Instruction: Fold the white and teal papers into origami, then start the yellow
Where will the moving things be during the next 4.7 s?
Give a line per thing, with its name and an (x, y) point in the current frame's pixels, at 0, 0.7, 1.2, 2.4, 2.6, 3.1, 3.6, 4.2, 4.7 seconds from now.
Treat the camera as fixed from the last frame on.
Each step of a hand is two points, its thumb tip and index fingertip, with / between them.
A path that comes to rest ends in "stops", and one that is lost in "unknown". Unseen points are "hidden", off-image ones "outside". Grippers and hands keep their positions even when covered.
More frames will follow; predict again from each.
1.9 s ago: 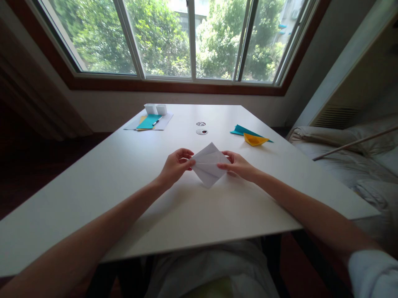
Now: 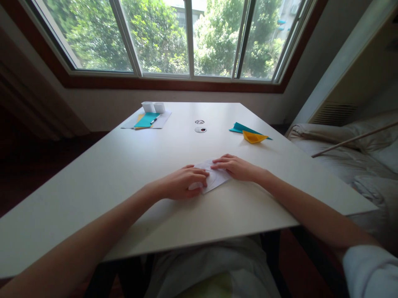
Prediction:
left hand: (199, 190)/(206, 189) (194, 174)/(206, 172) (194, 174)/(206, 172) (194, 172)/(203, 171) (196, 175)/(206, 173) (198, 177)/(209, 175) (198, 177)/(202, 171) (203, 186)/(202, 173) (205, 180)/(205, 177)
right hand: (225, 168)/(211, 168) (224, 176)/(211, 172) (221, 175)/(211, 176) (217, 170)/(214, 170) (221, 167)/(214, 167) (222, 175)/(213, 177) (220, 179)/(217, 180) (216, 170)/(212, 167) (214, 167)/(217, 166)

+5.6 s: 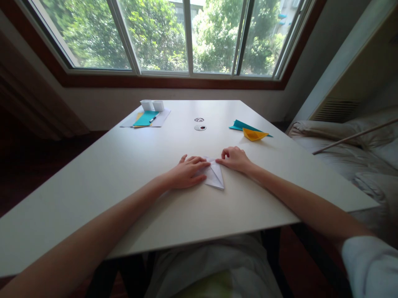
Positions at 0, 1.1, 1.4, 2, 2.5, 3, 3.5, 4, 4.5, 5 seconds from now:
left hand: (205, 177)/(212, 166) (203, 172)/(209, 164) (197, 169)/(199, 169) (204, 181)/(211, 179) (199, 177)/(206, 173) (198, 177)/(207, 173) (199, 177)/(209, 173) (202, 175)/(206, 173) (193, 166)/(196, 165) (194, 167)/(194, 167)
right hand: (216, 160)/(223, 161) (222, 192)/(222, 179) (216, 176)/(211, 174) (218, 173)/(212, 165) (218, 172)/(223, 163) (221, 170)/(217, 170) (222, 184)/(215, 177) (215, 171)/(216, 168) (216, 181)/(214, 168) (216, 182)/(214, 168)

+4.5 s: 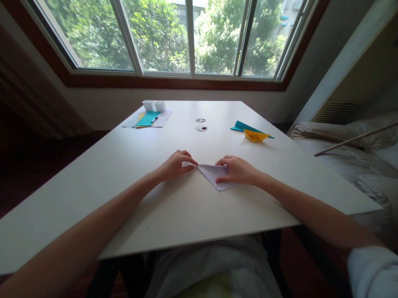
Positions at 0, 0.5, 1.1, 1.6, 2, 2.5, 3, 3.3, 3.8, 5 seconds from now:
left hand: (195, 167)/(197, 165) (196, 167)/(195, 167) (195, 168)/(198, 167) (195, 169)/(197, 170) (204, 173)/(209, 173) (207, 174)/(206, 177) (206, 175)/(204, 178) (206, 174)/(204, 177) (214, 185)/(213, 183) (205, 168)/(208, 168)
right hand: (217, 182)/(216, 168) (217, 182)/(215, 169) (217, 182)/(214, 170) (218, 183)/(211, 172) (217, 182)/(213, 174) (222, 172)/(217, 173) (226, 172)/(223, 174) (225, 172)/(223, 175) (222, 171)/(216, 170) (217, 166)/(215, 166)

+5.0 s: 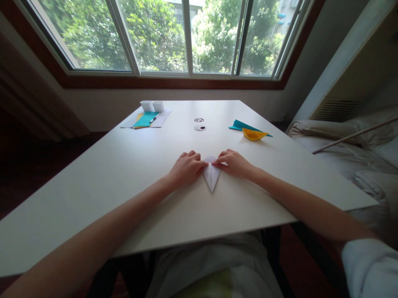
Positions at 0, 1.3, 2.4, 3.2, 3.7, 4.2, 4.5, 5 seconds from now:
white origami paper: (211, 172) (211, 171) (212, 177) (210, 178) (207, 173) (207, 175) (205, 169) (198, 149)
left hand: (204, 167)/(207, 167) (202, 163)/(204, 160) (197, 172)/(214, 172) (203, 173)/(210, 173) (204, 164)/(202, 166) (205, 167)/(202, 170) (203, 163)/(200, 165) (194, 149)/(189, 151)
right hand: (216, 165)/(213, 166) (215, 163)/(213, 157) (219, 171)/(213, 173) (214, 171)/(210, 165) (209, 166)/(207, 161) (210, 172)/(213, 175) (209, 169)/(211, 174) (210, 158)/(208, 163)

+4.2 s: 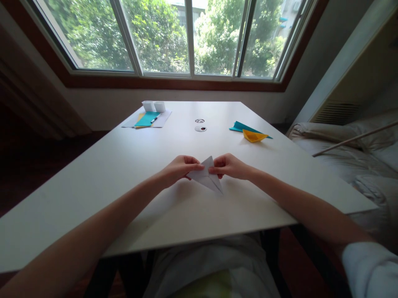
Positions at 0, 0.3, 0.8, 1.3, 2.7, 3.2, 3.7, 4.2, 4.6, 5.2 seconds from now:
white origami paper: (207, 175) (205, 169) (198, 150) (206, 156) (210, 175) (207, 178) (207, 180) (208, 176) stops
left hand: (205, 167)/(202, 170) (203, 163)/(200, 165) (194, 150)/(190, 151) (204, 159)/(196, 159) (202, 171)/(200, 163) (200, 168)/(203, 164) (201, 173)/(204, 168) (204, 176)/(205, 163) (201, 174)/(201, 170) (195, 174)/(198, 172)
right hand: (210, 172)/(213, 175) (209, 169)/(211, 174) (210, 159)/(208, 163) (209, 157)/(209, 163) (215, 168)/(212, 159) (215, 167)/(215, 165) (213, 173)/(209, 165) (213, 169)/(208, 162) (216, 170)/(213, 168) (221, 172)/(216, 169)

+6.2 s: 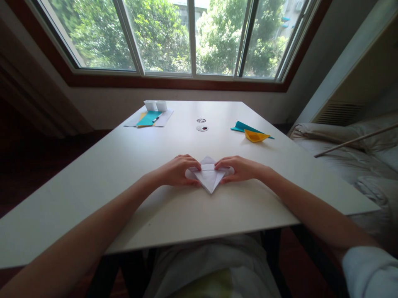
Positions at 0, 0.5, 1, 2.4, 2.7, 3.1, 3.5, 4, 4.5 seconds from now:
white origami paper: (209, 174) (209, 175) (209, 175) (209, 172) (210, 170) (210, 171) (209, 168) stops
left hand: (199, 185)/(203, 172) (199, 182)/(202, 174) (197, 181)/(203, 175) (196, 165)/(198, 168) (197, 166)/(200, 166) (200, 163)/(200, 167) (200, 162)/(201, 163) (201, 157)/(197, 167) (196, 160)/(193, 166)
right hand: (223, 183)/(214, 171) (223, 182)/(215, 171) (223, 180)/(214, 171) (220, 176)/(215, 168) (220, 163)/(219, 166) (219, 163)/(217, 163) (219, 162)/(218, 165) (218, 157)/(222, 164) (220, 160)/(224, 159)

